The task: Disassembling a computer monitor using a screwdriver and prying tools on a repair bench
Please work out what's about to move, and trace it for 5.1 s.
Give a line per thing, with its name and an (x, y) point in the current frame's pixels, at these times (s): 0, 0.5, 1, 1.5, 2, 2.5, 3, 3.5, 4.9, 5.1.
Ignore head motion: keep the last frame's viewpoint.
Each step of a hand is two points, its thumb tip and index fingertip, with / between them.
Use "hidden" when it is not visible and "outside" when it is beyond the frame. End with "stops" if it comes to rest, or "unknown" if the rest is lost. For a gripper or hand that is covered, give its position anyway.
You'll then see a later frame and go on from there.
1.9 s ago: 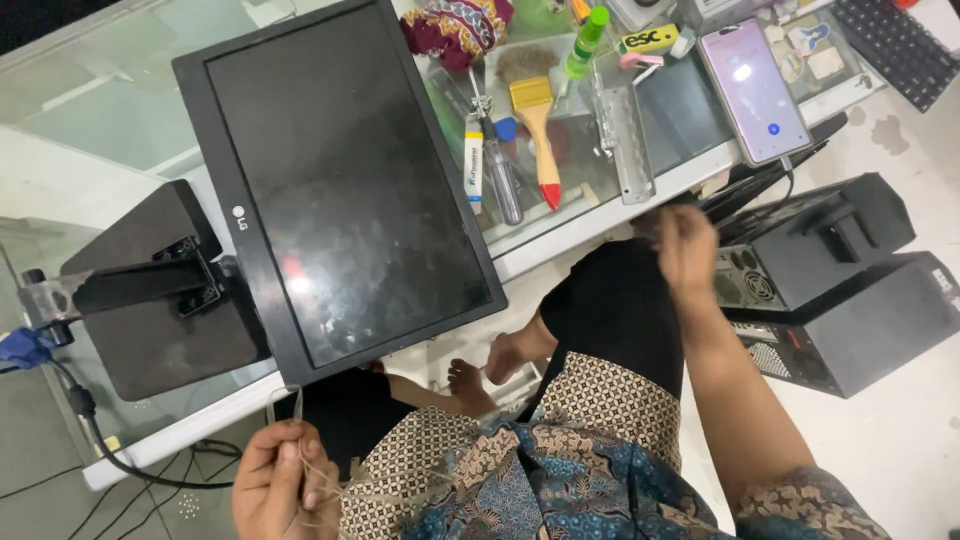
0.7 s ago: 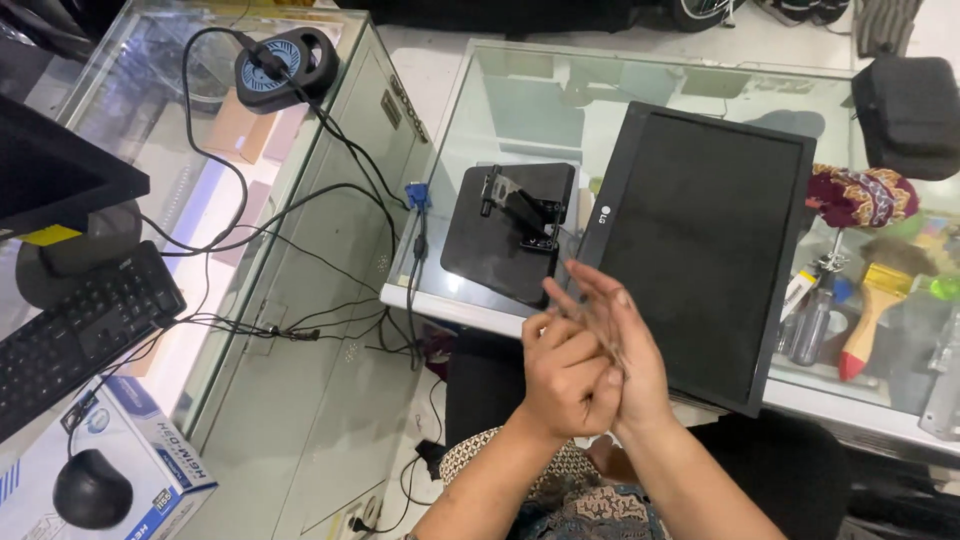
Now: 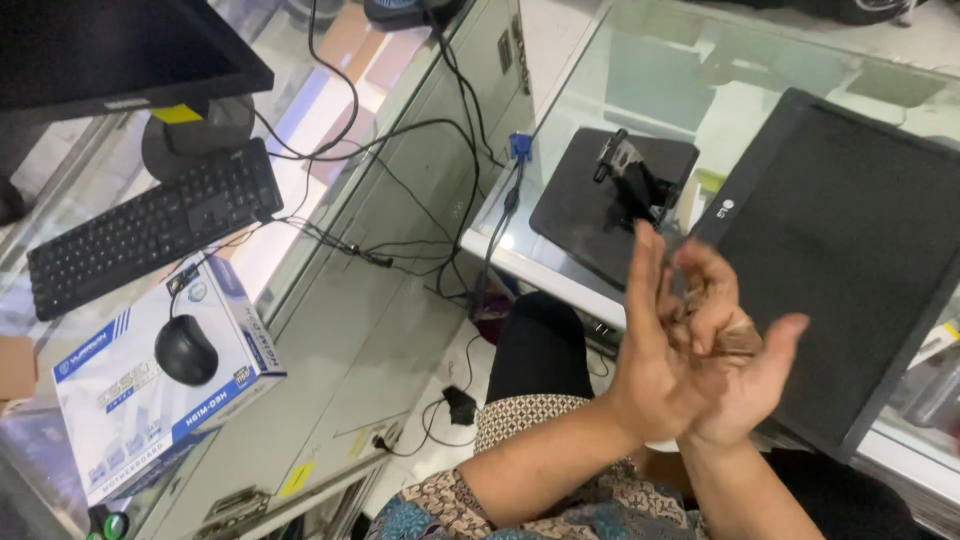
black monitor stand: (615, 202) (615, 202) (615, 202) (615, 202) (615, 202) (618, 201) (675, 182) (632, 165) stops
left hand: (690, 349)/(632, 250) (694, 298)/(655, 202) (709, 334)/(726, 307) (622, 17)/(657, 15) (650, 68)/(622, 63) (655, 178)/(635, 167) (604, 162)/(634, 132) (573, 157)/(593, 149) (679, 307)/(671, 269) (688, 317)/(682, 274)
right hand: (804, 323)/(700, 359) (685, 343)/(631, 285) (734, 304)/(669, 280) (804, 471)/(767, 432) (782, 514)/(764, 483) (785, 485)/(767, 461) (777, 466)/(762, 441) (775, 405)/(759, 371) (861, 444)/(888, 416) (866, 437)/(892, 412)

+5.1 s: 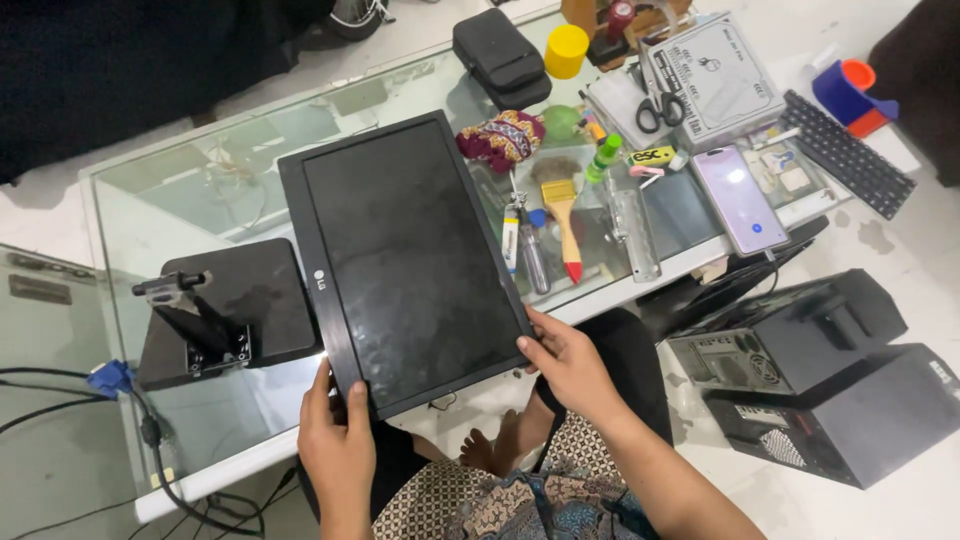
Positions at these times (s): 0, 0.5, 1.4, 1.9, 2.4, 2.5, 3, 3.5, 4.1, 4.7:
white, blue and yellow pry tool: (510, 239) (510, 239) (516, 240) (522, 239) (515, 242) (514, 242) (482, 426) (311, 430) (305, 439) (256, 409)
left hand: (356, 388)/(326, 360) (320, 390)/(302, 362) (325, 393)/(310, 367) (320, 398)/(308, 372) (324, 395)/(311, 366) (321, 395)/(309, 368) (434, 449)/(428, 405) (334, 421)/(327, 445) (328, 414)/(285, 389) (289, 383)/(255, 331)
right hand: (522, 341)/(525, 305) (533, 303)/(524, 282) (542, 266)/(529, 271) (541, 269)/(522, 272) (527, 253)/(514, 248) (519, 246)/(512, 236) (491, 414)/(492, 406) (500, 304)/(501, 295) (499, 274)/(491, 269) (581, 199)/(531, 205)

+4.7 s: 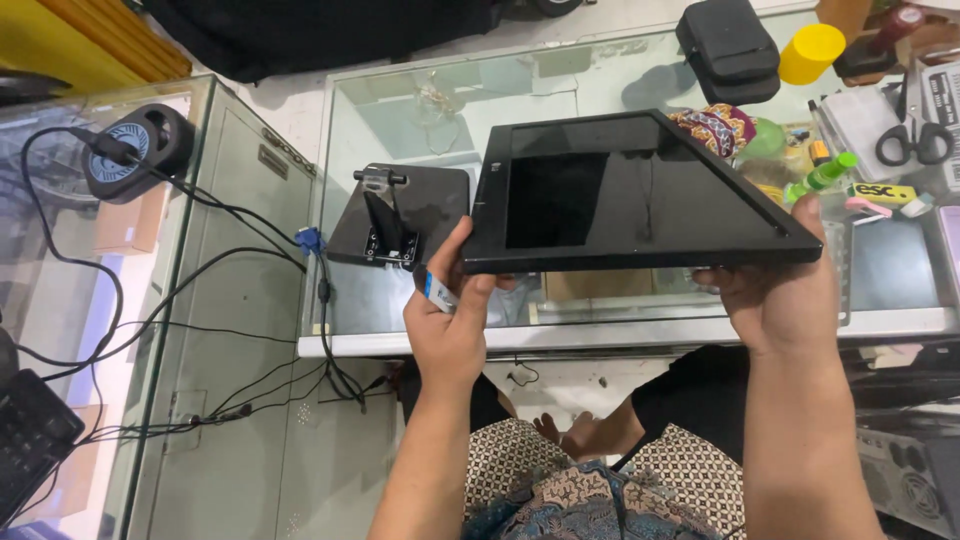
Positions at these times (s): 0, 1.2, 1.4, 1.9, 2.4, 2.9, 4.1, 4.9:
black LG monitor: (622, 192) (676, 200) (676, 203) (626, 209) (625, 203) (608, 206) (571, 204) (566, 208)
white, blue and yellow pry tool: (438, 293) (523, 330) (565, 308) (534, 344) (520, 321) (499, 341) (498, 345) (490, 348)
left hand: (486, 275)/(464, 227) (560, 340)/(560, 270) (558, 311)/(571, 320) (540, 343)/(541, 320) (516, 335)/(521, 319) (514, 344)/(505, 323) (494, 347)/(506, 346) (487, 337)/(498, 337)
right hand: (816, 200)/(744, 195) (721, 275)/(670, 250) (739, 267)/(670, 231) (640, 278)/(591, 275) (608, 282)/(568, 280) (568, 302)/(549, 309) (536, 331)/(529, 309) (521, 325)/(519, 316)

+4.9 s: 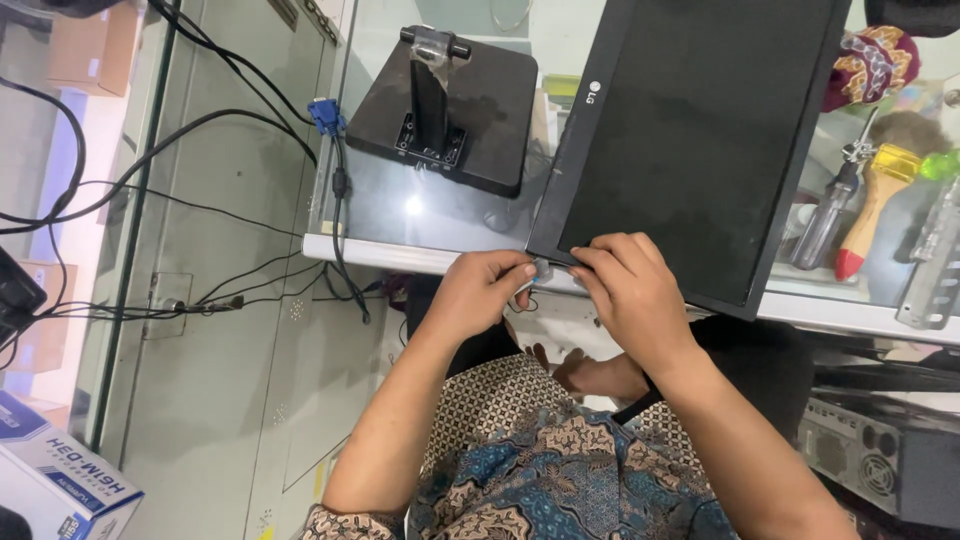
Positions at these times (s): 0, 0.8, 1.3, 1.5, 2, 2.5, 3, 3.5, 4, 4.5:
black LG monitor: (694, 127) (688, 123) (694, 132) (701, 126) (702, 128) (700, 129) (721, 127) (762, 134) (866, 108) (923, 97)
white, blue and yellow pry tool: (526, 282) (539, 257) (535, 258) (537, 260) (538, 259) (537, 261) (528, 255) (557, 240) (589, 220) hidden
left hand: (526, 269)/(538, 271) (534, 246)/(549, 239) (538, 253)/(551, 254) (534, 251)/(545, 248) (536, 250)/(546, 244) (538, 252)/(548, 252) (559, 245)/(522, 166) (593, 240)/(597, 197) (647, 210)/(611, 109) (620, 175)/(648, 172)
right hand: (577, 264)/(576, 254) (588, 239)/(590, 225) (579, 248)/(583, 234) (582, 245)/(585, 233) (582, 245)/(585, 231) (584, 245)/(587, 233) (609, 241)/(616, 224) (678, 331)/(688, 336) (726, 192)/(741, 161) (764, 140)/(778, 122)

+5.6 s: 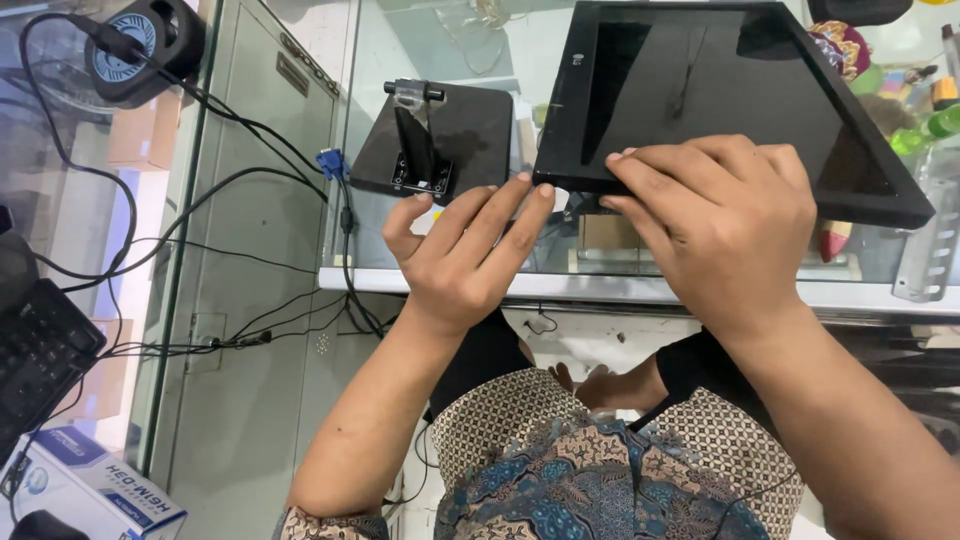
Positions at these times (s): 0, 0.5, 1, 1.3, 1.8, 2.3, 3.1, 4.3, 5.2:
black LG monitor: (713, 102) (721, 92) (655, 126) (660, 121) (656, 116) (624, 122) (626, 122) (660, 106) (653, 115)
white, blue and yellow pry tool: hidden hidden hidden (516, 283) (567, 298) (599, 318) (590, 320) (551, 271) (528, 263)
left hand: (530, 188)/(546, 195) (534, 182)/(553, 186) (510, 255)/(508, 244) (522, 287)/(534, 288) (575, 300)/(584, 299) (600, 287)/(614, 279) (593, 281)/(607, 267) (548, 231)/(566, 236) (535, 257)/(547, 241)
right hand: (604, 177)/(615, 161) (608, 172)/(616, 159) (557, 254)/(554, 239) (566, 258)/(557, 250) (674, 290)/(677, 276) (622, 270)/(629, 256) (622, 265)/(629, 255) (629, 267)/(625, 240) (691, 256)/(678, 239)

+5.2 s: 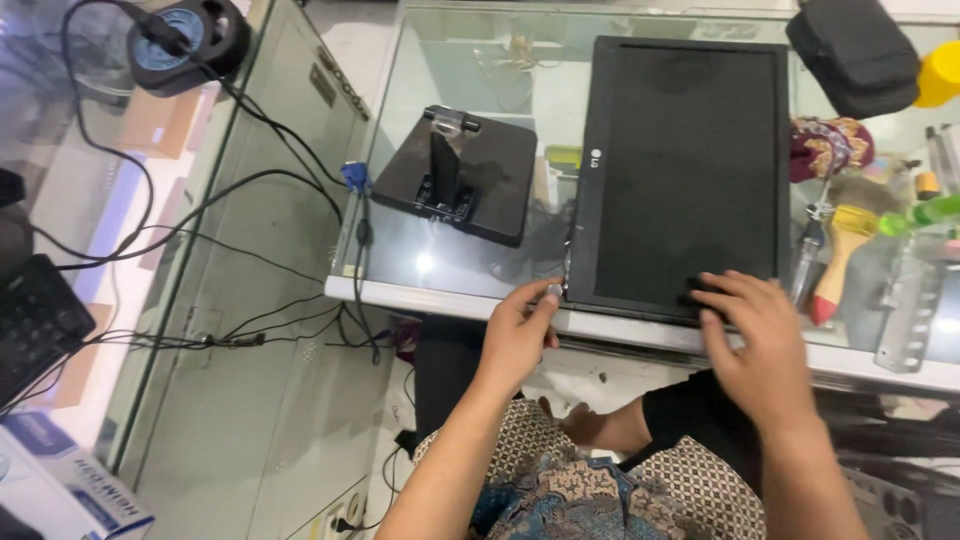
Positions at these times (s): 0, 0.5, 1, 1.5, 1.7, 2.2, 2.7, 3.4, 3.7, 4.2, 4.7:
black LG monitor: (682, 177) (681, 177) (684, 183) (687, 189) (687, 186) (691, 188) (691, 194) (694, 193) (698, 192) (699, 193) (728, 204)
white, blue and yellow pry tool: (546, 300) (570, 345) (598, 375) (598, 375) (601, 377) (592, 367) (577, 373) (584, 362) (570, 348) (548, 325) (721, 361)
left hand: (554, 295)/(565, 281) (580, 316)/(588, 301) (621, 337)/(627, 318) (627, 336)/(632, 322) (630, 338)/(637, 326) (628, 334)/(629, 338) (622, 331)/(626, 348) (609, 322)/(615, 337) (567, 310)/(583, 313) (580, 317)/(548, 318) (710, 341)/(743, 326)
right hand: (706, 313)/(695, 295) (591, 320)/(598, 275) (623, 338)/(637, 295) (625, 342)/(646, 299) (651, 328)/(648, 303) (652, 337)/(649, 309) (641, 337)/(636, 313) (630, 324)/(627, 299) (602, 321)/(600, 292) (795, 362)/(841, 339) (784, 363)/(813, 337)

